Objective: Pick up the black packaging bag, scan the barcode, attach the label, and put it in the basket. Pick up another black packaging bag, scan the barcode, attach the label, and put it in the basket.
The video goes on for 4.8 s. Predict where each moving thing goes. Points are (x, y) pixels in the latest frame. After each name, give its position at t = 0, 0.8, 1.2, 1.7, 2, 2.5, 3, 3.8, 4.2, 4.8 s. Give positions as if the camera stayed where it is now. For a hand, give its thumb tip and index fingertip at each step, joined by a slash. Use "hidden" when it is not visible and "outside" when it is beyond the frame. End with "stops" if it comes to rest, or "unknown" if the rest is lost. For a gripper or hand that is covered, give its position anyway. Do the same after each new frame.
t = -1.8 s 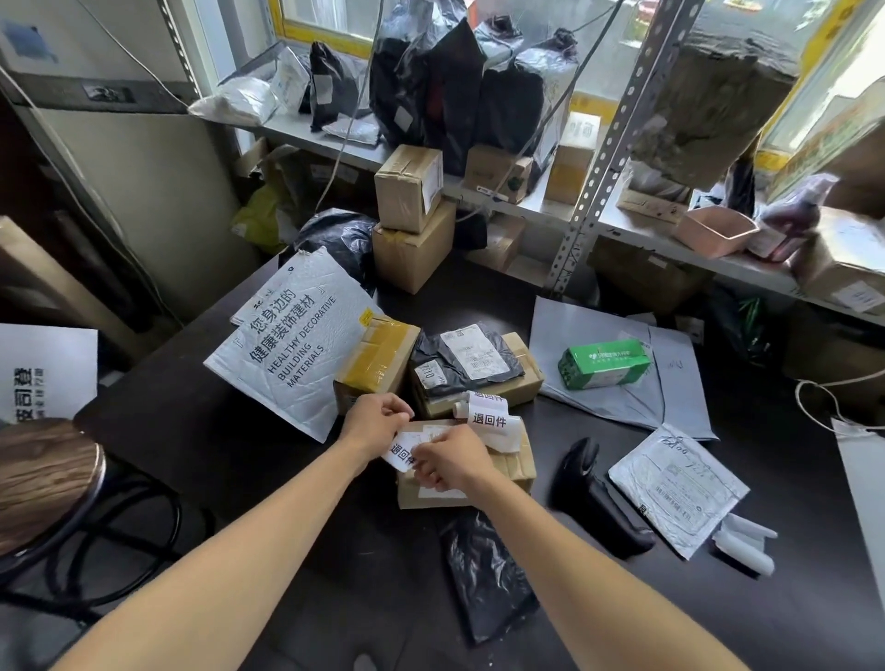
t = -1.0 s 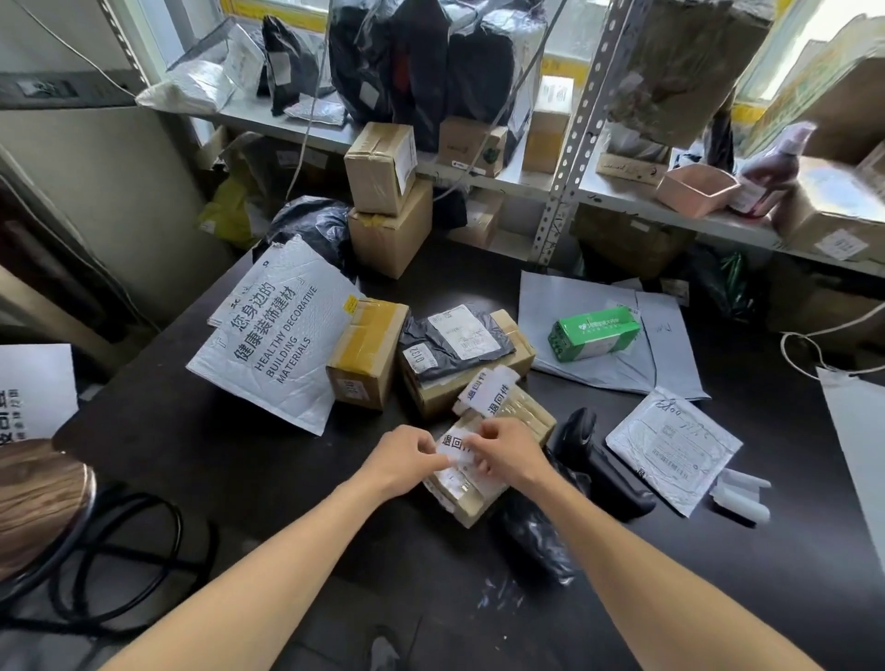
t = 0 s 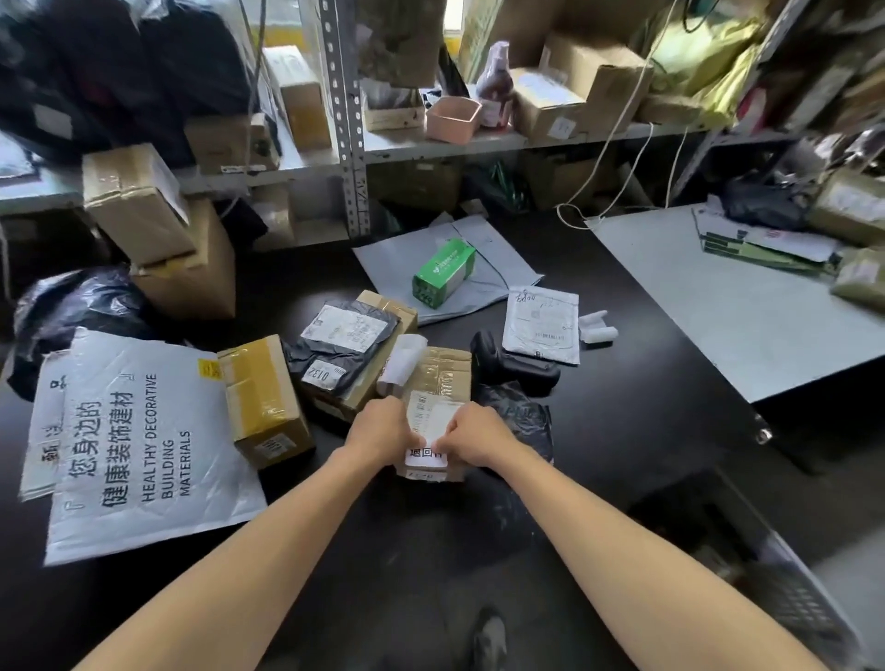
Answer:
flat brown cardboard box with shipping label: (436, 410) (437, 412) (526, 383) outside outside outside (832, 617) (796, 620) outside hidden
white return label sticker: (426, 454) (431, 463) (517, 446) outside outside outside (800, 637) (773, 632) outside hidden
left hand: (420, 440)/(401, 434) (418, 471)/(416, 432) (495, 442)/(494, 397) outside outside outside (813, 629)/(806, 610) (769, 611)/(770, 598) outside (629, 450)/(587, 378)
right hand: (431, 449)/(447, 444) (441, 461)/(445, 445) (525, 429)/(518, 410) outside outside outside (818, 631)/(815, 627) (798, 640)/(807, 636) outside (722, 426)/(698, 364)

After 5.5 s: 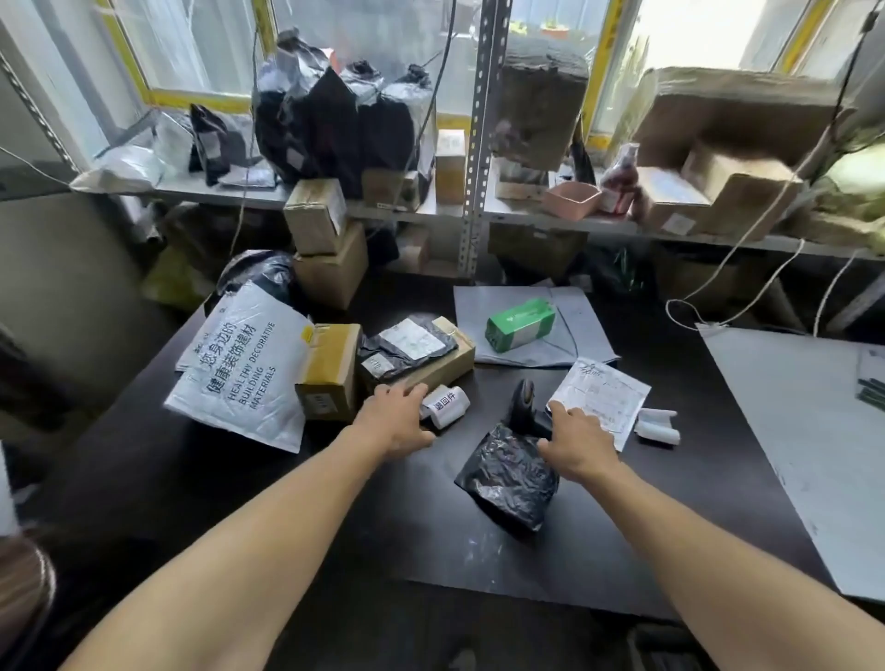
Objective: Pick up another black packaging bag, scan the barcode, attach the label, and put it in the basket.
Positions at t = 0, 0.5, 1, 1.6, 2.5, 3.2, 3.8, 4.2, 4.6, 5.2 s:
black packaging bag with white shipping label: (509, 476) (524, 480) (520, 470) (449, 349) (473, 366) (477, 330) (452, 312) (442, 295) stops
black handheld barcode scanner: (528, 412) (521, 416) (521, 410) (529, 341) (515, 335) (525, 300) (524, 305) (500, 309) (505, 308) (512, 312)
left hand: (433, 434)/(422, 387) (527, 540)/(525, 449) (500, 479)/(520, 442) (432, 336)/(461, 341) (449, 339)/(460, 349) (492, 376)/(487, 366) (441, 305)/(433, 299) (430, 289)/(427, 276) stops
right hand: (541, 439)/(550, 412) (528, 426)/(537, 411) (527, 417)/(535, 402) (515, 333)/(522, 334) (492, 336)/(502, 334) (500, 307)/(505, 302) (505, 306)/(511, 303) (484, 310)/(494, 311) (488, 311)/(497, 311) (494, 318)/(503, 318)

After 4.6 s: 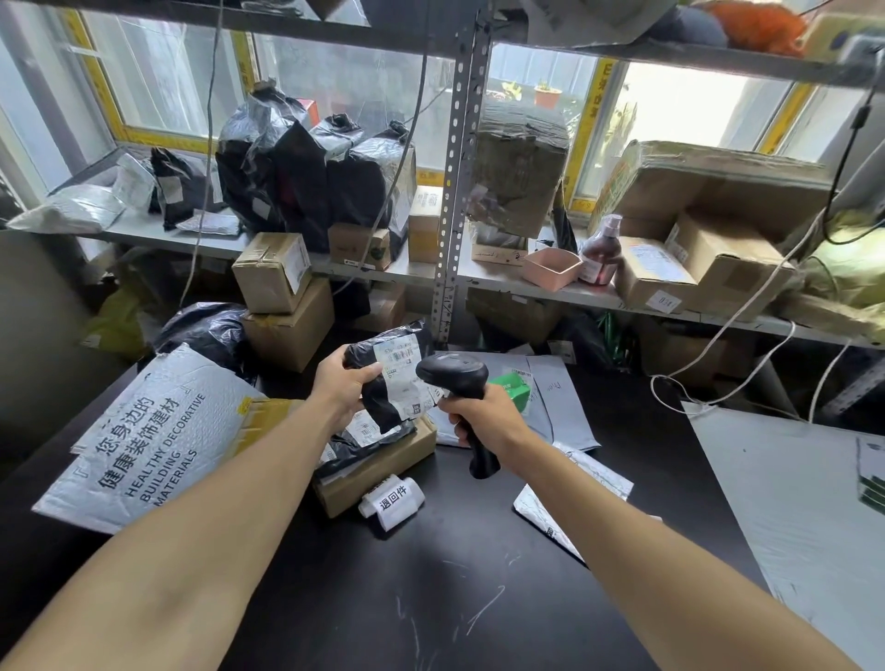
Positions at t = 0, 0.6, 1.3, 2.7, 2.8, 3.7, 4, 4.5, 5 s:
black packaging bag with white shipping label: (396, 376) (393, 377) (411, 473) (411, 602) stops
black handheld barcode scanner: (463, 401) (470, 408) (482, 485) (502, 500) stops
left hand: (380, 370)/(378, 355) (379, 373)/(378, 359) (394, 459)/(398, 439) (378, 501)/(372, 514) (384, 498)/(380, 509) (414, 483)/(410, 477) (409, 483)/(406, 483) (409, 485)/(407, 487) (412, 492)/(413, 489)
right hand: (441, 407)/(451, 410) (449, 415)/(458, 418) (485, 520)/(493, 490) (422, 511)/(434, 488) (417, 505)/(424, 475) (412, 489)/(407, 489) (407, 498)/(403, 497) stops

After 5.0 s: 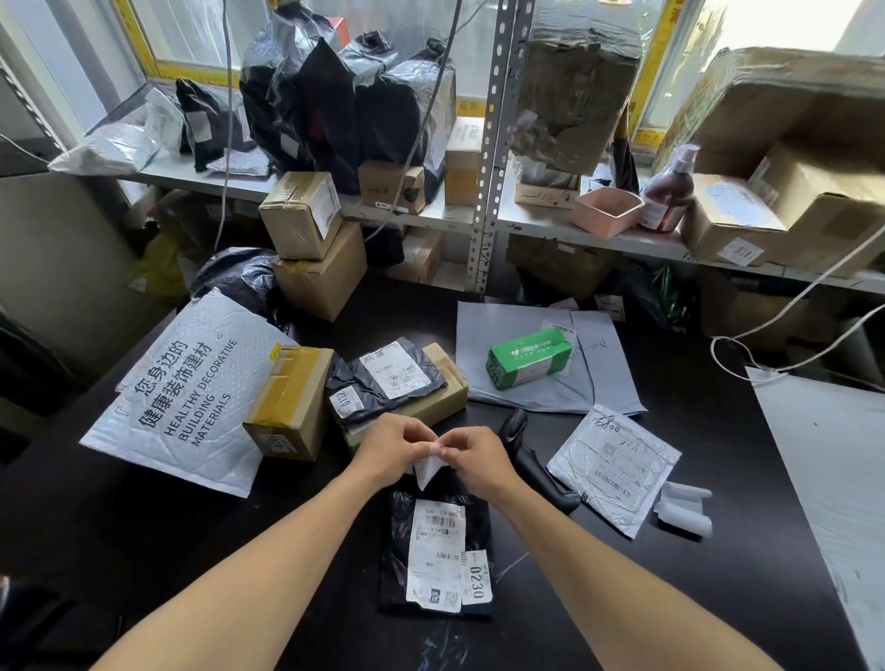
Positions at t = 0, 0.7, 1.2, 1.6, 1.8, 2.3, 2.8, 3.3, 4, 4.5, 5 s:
strip of white return labels: (427, 468) (426, 467) (429, 467) (434, 475) (435, 474) (444, 456) (415, 455) (421, 469) (388, 493) (375, 497) (375, 497)
white return label sticker: hidden hidden hidden hidden hidden hidden hidden (414, 448) (425, 546) (459, 598) (474, 598)
left hand: (440, 449)/(440, 446) (440, 449)/(437, 443) (438, 439)/(435, 442) (430, 438)/(420, 421) (428, 434)/(420, 423) (411, 413)/(402, 408) (402, 406)/(399, 418) (399, 436)/(400, 434) (348, 480)/(342, 470) (444, 593)/(436, 622) (457, 589)/(451, 601)
right hand: (432, 448)/(429, 452) (435, 450)/(432, 455) (440, 442)/(434, 453) (432, 441)/(431, 451) (438, 442)/(438, 449) (463, 445)/(460, 452) (422, 416)/(419, 431) (422, 435)/(418, 449) (441, 542)/(438, 559) (471, 596)/(479, 614) (487, 588)/(505, 603)

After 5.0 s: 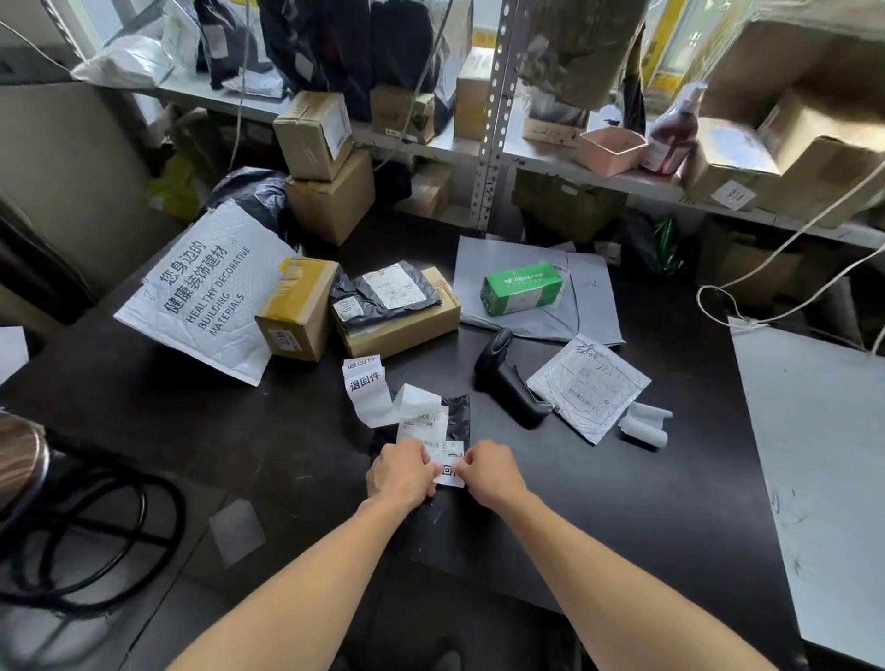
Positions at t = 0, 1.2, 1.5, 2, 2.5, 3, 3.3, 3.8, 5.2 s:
black packaging bag with white shipping label: (429, 434) (419, 433) (418, 435) (418, 439) (434, 469) (537, 562) outside outside outside
white return label sticker: (448, 470) (451, 463) (444, 465) (435, 472) (456, 505) (551, 639) outside outside outside
left hand: (434, 462)/(428, 470) (453, 449)/(426, 450) (436, 459)/(438, 460) (421, 460)/(436, 459) (384, 463)/(396, 453) (477, 550)/(499, 534) outside outside outside
right hand: (460, 466)/(474, 476) (453, 463)/(451, 458) (447, 472)/(456, 463) (443, 468)/(437, 475) (466, 504)/(465, 507) (571, 582)/(566, 565) outside outside outside

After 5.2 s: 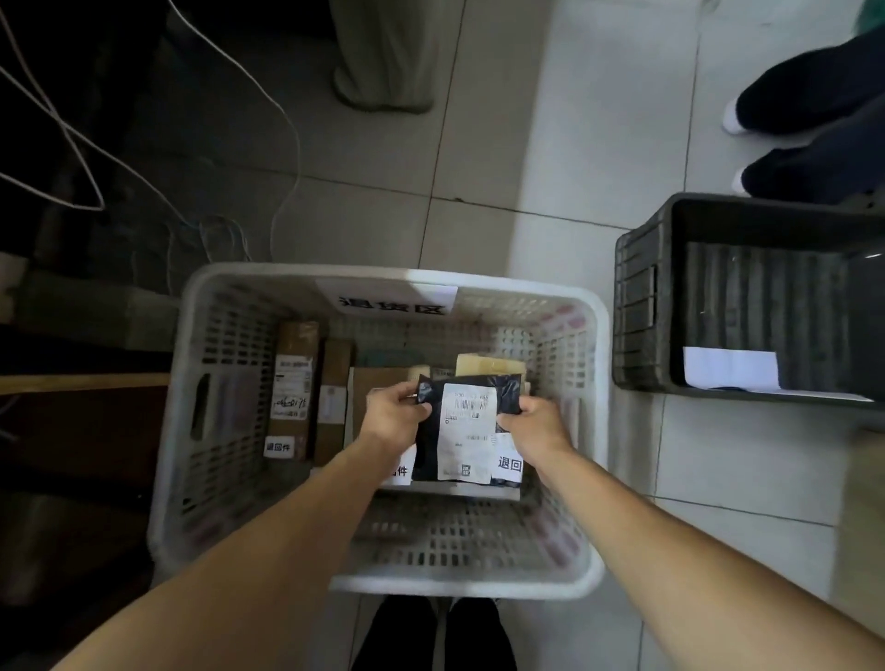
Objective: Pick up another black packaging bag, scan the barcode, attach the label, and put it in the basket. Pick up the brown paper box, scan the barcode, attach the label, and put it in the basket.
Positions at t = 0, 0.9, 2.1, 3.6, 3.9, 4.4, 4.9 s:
black packaging bag with white shipping label: (467, 430) (500, 464) hidden hidden hidden hidden hidden
left hand: (425, 415)/(432, 398) (451, 458)/(445, 393) unknown
right hand: (498, 425)/(490, 420) (533, 467)/(545, 417) unknown

